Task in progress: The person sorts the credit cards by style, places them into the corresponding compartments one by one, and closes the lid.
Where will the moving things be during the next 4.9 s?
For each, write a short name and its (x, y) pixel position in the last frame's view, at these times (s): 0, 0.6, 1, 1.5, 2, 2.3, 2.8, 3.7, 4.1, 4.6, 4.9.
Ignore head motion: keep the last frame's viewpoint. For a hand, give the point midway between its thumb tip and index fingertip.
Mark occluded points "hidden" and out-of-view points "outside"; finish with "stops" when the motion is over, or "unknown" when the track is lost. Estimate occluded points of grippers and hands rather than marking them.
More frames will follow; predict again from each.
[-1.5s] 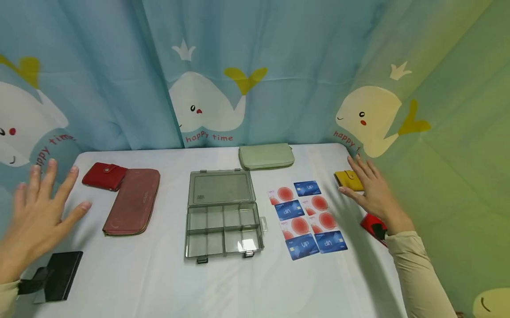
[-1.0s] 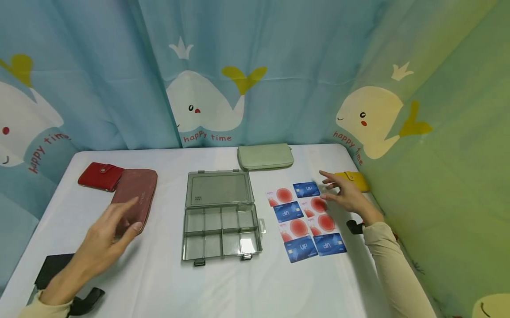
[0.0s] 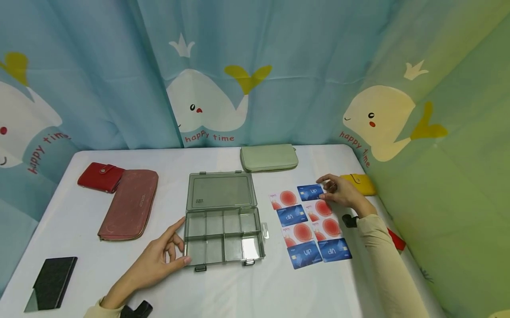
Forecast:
blue VIP card: (311, 192) (311, 192) (312, 191) (314, 191) (315, 184) (310, 181) (301, 184) (272, 203) (253, 220) (230, 237) (219, 241)
right hand: (329, 190) (329, 191) (330, 191) (333, 189) (335, 181) (331, 180) (323, 185) (295, 204) (277, 219) (253, 234) (241, 236)

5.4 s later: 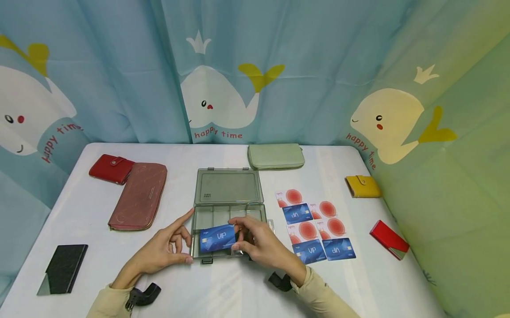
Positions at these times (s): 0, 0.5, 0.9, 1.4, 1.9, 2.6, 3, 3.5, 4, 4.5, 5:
right hand: (239, 235) (234, 239) (232, 241) (231, 242) (232, 243) (305, 210) (320, 210) stops

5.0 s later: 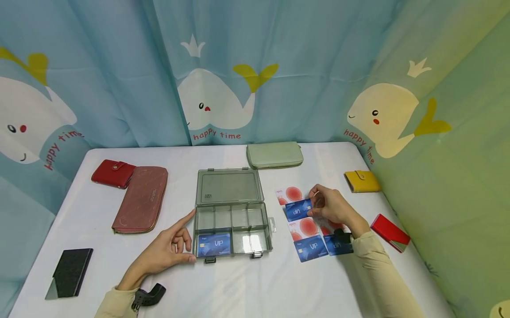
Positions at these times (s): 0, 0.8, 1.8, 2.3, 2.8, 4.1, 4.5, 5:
blue VIP card: (299, 209) (301, 199) (276, 201) (256, 215) (231, 236) (215, 242) stops
right hand: (319, 206) (320, 196) (297, 203) (278, 216) (254, 234) (232, 242) (233, 241) (280, 230)

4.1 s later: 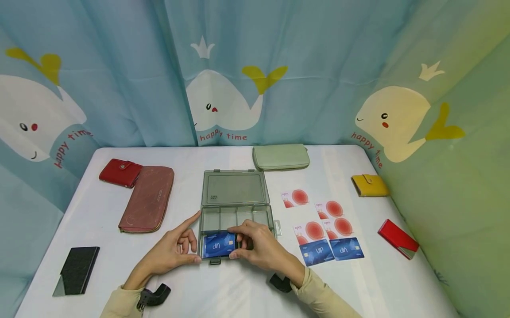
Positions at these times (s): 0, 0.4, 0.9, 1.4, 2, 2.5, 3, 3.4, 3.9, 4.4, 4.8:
right hand: (237, 244) (239, 243) (286, 233) (327, 244) (336, 254) (337, 253) (335, 252) (334, 251) (336, 253) (337, 253) (333, 241)

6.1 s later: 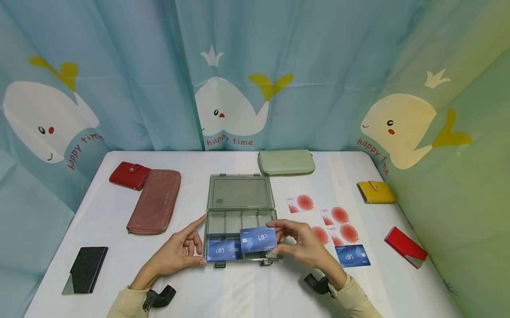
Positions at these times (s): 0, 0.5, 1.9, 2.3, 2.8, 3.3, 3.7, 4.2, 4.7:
blue VIP card: (258, 239) (239, 247) (226, 247) (221, 251) stops
right hand: (279, 239) (259, 247) (243, 249) (244, 250) (284, 240) (353, 236) (370, 249) (370, 254) (371, 256)

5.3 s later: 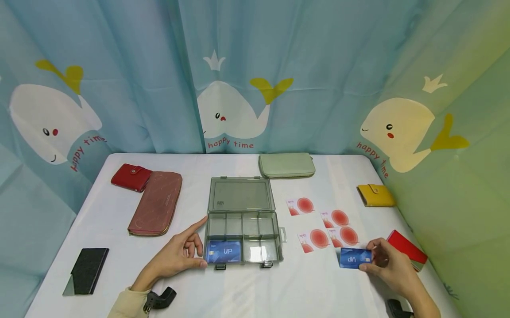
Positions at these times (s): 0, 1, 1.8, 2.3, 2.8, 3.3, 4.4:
blue VIP card: (356, 258) (328, 235) (288, 233) (266, 236) (247, 241) (234, 244) (222, 248)
right hand: (374, 260) (349, 237) (310, 236) (288, 238) (268, 242) (255, 245) (240, 251)

